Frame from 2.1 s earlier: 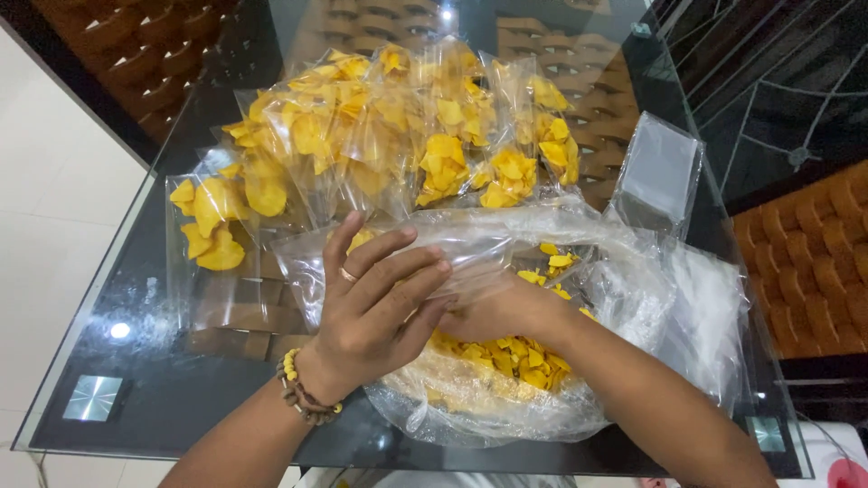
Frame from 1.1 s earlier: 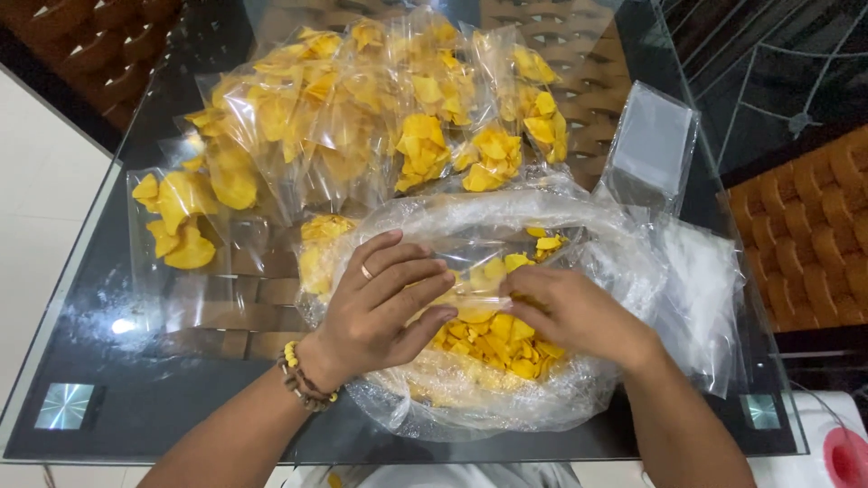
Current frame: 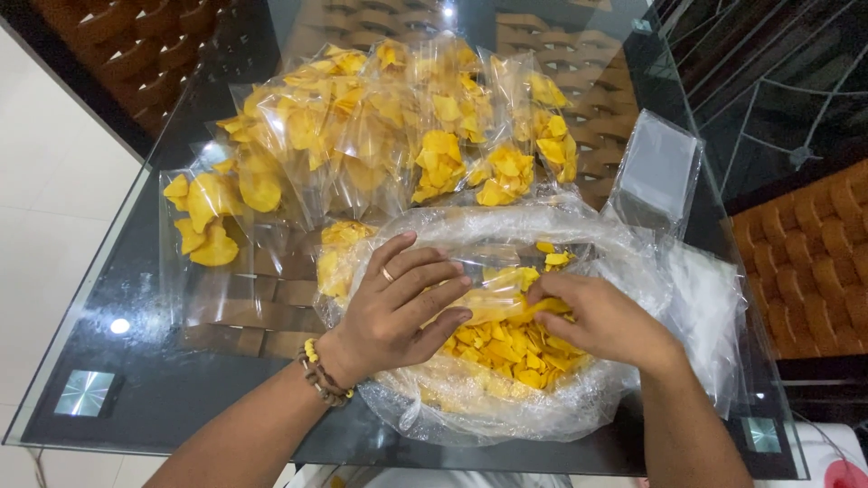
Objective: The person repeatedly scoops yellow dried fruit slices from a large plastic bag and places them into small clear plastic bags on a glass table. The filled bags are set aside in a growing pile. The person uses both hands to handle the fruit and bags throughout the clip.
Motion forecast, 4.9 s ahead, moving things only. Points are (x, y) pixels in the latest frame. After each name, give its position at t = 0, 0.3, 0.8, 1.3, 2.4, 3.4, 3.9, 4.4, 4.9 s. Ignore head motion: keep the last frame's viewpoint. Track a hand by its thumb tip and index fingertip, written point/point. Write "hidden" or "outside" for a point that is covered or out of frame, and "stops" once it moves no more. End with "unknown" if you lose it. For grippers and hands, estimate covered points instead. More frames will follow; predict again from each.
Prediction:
small clear plastic bag: (437, 285) (436, 287) (458, 294) (464, 295) (473, 295) (477, 291) (476, 299) (492, 287) (455, 290)
bunch of yellow dried fruit slices: (545, 308) (555, 298) (570, 265) (559, 279) (545, 294) (516, 289) hidden hidden hidden
left hand: (472, 309)/(472, 285) (470, 313)/(473, 287) (487, 317)/(484, 295) (490, 319)/(483, 296) (491, 317)/(484, 294) (488, 316)/(484, 301) (492, 319)/(490, 302) (485, 337)/(467, 232) (484, 342)/(479, 344)
right hand: (536, 311)/(526, 299) (559, 295)/(547, 276) (582, 264)/(589, 241) (553, 277)/(558, 260) (537, 299)/(550, 278) (552, 278)/(544, 259) (530, 300)/(519, 269) (584, 272)/(556, 249) (514, 272)/(465, 240)

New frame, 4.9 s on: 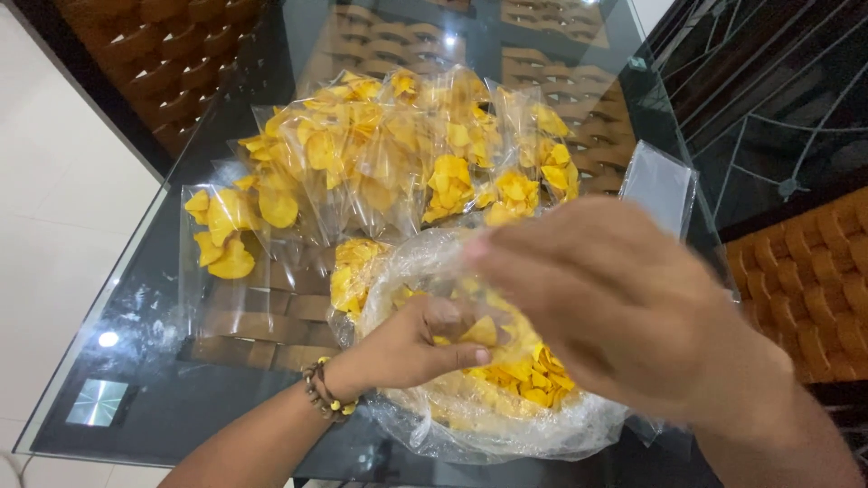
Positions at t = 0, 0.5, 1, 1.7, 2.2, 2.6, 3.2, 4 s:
small clear plastic bag: (468, 305) (495, 286) (500, 292) (502, 290) (495, 294) (520, 293) (464, 255) (415, 225)
bunch of yellow dried fruit slices: hidden hidden (580, 351) (586, 281) (562, 286) (608, 288) (475, 276) (429, 258)
left hand: (492, 357)/(486, 359) (474, 308)/(476, 298) (468, 322)/(477, 293) (478, 323)/(484, 292) (483, 326)/(487, 291) (483, 328)/(483, 285) (475, 307)/(482, 284) (443, 271)/(443, 238)
right hand: (529, 287)/(487, 257) (524, 394)/(512, 326) (578, 358)/(544, 326) (578, 298)/(575, 261) (586, 290)/(570, 261) (568, 290)/(587, 271) (640, 311)/(641, 241) (477, 350)/(455, 334)

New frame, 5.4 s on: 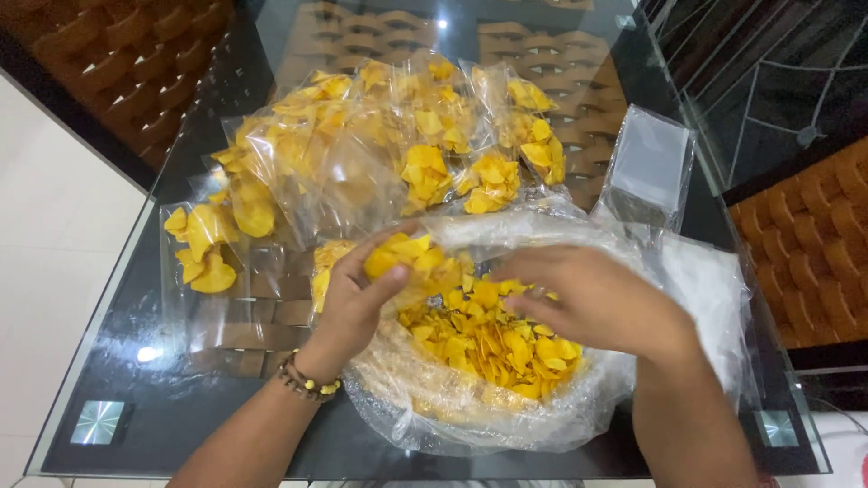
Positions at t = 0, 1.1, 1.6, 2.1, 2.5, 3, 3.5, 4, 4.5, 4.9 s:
small clear plastic bag: (393, 228) (478, 290) (480, 293) (486, 298) (486, 302) (478, 316) (566, 176) (437, 185) stops
bunch of yellow dried fruit slices: hidden (595, 248) (519, 266) (533, 277) hidden hidden hidden hidden hidden hidden
left hand: (413, 266)/(416, 224) (461, 319)/(460, 314) (470, 327)/(474, 307) (470, 330)/(466, 321) (471, 331)/(472, 317) (479, 356)/(494, 319) (485, 363)/(491, 319) (477, 373)/(480, 327) (471, 326)/(456, 259) (471, 344)/(463, 288)
right hand: (508, 303)/(494, 281) (611, 253)/(638, 236) (535, 289)/(536, 279) (558, 296)/(563, 293) (535, 301)/(520, 288) (495, 333)/(482, 297) (593, 102)/(598, 96) (547, 148)/(540, 124) (679, 258)/(679, 242) (662, 292)/(667, 287)

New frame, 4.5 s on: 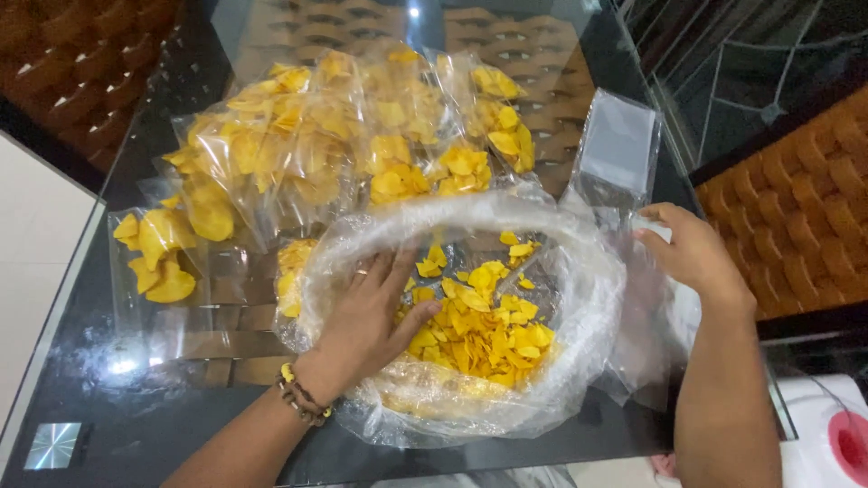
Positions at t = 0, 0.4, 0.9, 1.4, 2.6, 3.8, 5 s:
small clear plastic bag: (658, 305) (655, 305) (646, 304) (655, 287) (410, 368) (403, 390) (400, 387)
left hand: (437, 307)/(420, 240) (440, 325)/(431, 270) (437, 332)/(434, 281) (443, 324)/(441, 289) (425, 330)/(441, 337) (451, 341)/(440, 349) (448, 337)/(433, 345)
right hand: (643, 228)/(643, 212) (628, 263)/(633, 258) (612, 270)/(610, 258) (656, 222)/(651, 220) (490, 297)/(472, 272) (486, 291)/(472, 327) (468, 329)/(466, 330)

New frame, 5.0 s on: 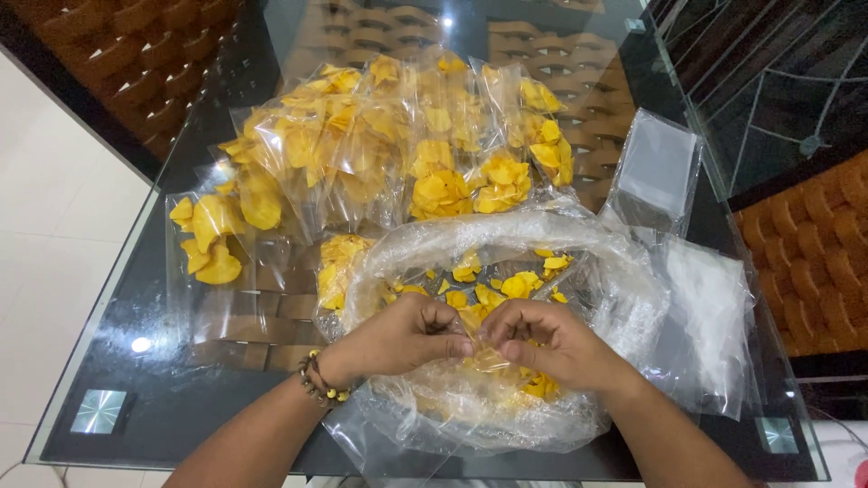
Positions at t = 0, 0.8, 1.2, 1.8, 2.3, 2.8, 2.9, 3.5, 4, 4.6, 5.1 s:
small clear plastic bag: (423, 396) (421, 404) (421, 407) (435, 406) (455, 362) (465, 362) (466, 362) (465, 349) (377, 283) (393, 282) (394, 278)
left hand: (474, 350)/(457, 356) (486, 363)/(489, 359) (486, 366)/(489, 359) (486, 369)/(493, 355) (496, 382)/(483, 275) (482, 392)/(533, 320) (479, 399)/(527, 317) (503, 385)/(498, 286) (400, 311)/(411, 225) (427, 307)/(417, 221) (437, 319)/(417, 221)
right hand: (496, 345)/(493, 345) (509, 362)/(493, 382) (493, 382)/(482, 388) (486, 402)/(482, 394) (506, 371)/(486, 333) (504, 378)/(475, 333) (507, 381)/(519, 362) (540, 361)/(508, 331) (481, 319)/(463, 301) (412, 316)/(416, 315) (430, 268)/(429, 270)

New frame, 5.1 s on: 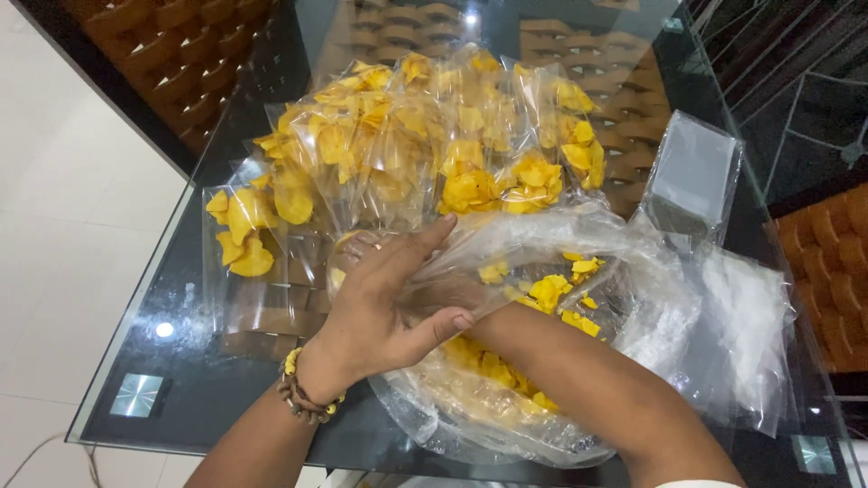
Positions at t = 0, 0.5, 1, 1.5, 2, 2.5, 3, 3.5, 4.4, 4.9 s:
small clear plastic bag: (427, 278) (426, 274) (437, 284) (452, 291) (477, 314) (490, 314) (498, 334) (507, 343) (506, 332) (501, 328)
yellow dried fruit slice: hidden hidden hidden hidden (597, 306) (567, 320) hidden hidden hidden hidden
left hand: (470, 321)/(451, 221) (470, 322)/(451, 224) (470, 320)/(455, 223) (491, 329)/(478, 243) (502, 351)/(496, 259) (511, 360)/(505, 266) (515, 349)/(519, 281) (499, 326)/(513, 301) (499, 320)/(495, 316) (494, 309)/(490, 300)
right hand: (452, 267)/(451, 268) (421, 312)/(416, 308) (452, 324)/(453, 325) (491, 384)/(469, 335) (586, 315)/(575, 306) (574, 317)/(547, 308) (542, 337)/(568, 360) (569, 314)/(559, 355) (576, 299)/(551, 306) (539, 351)/(531, 324)

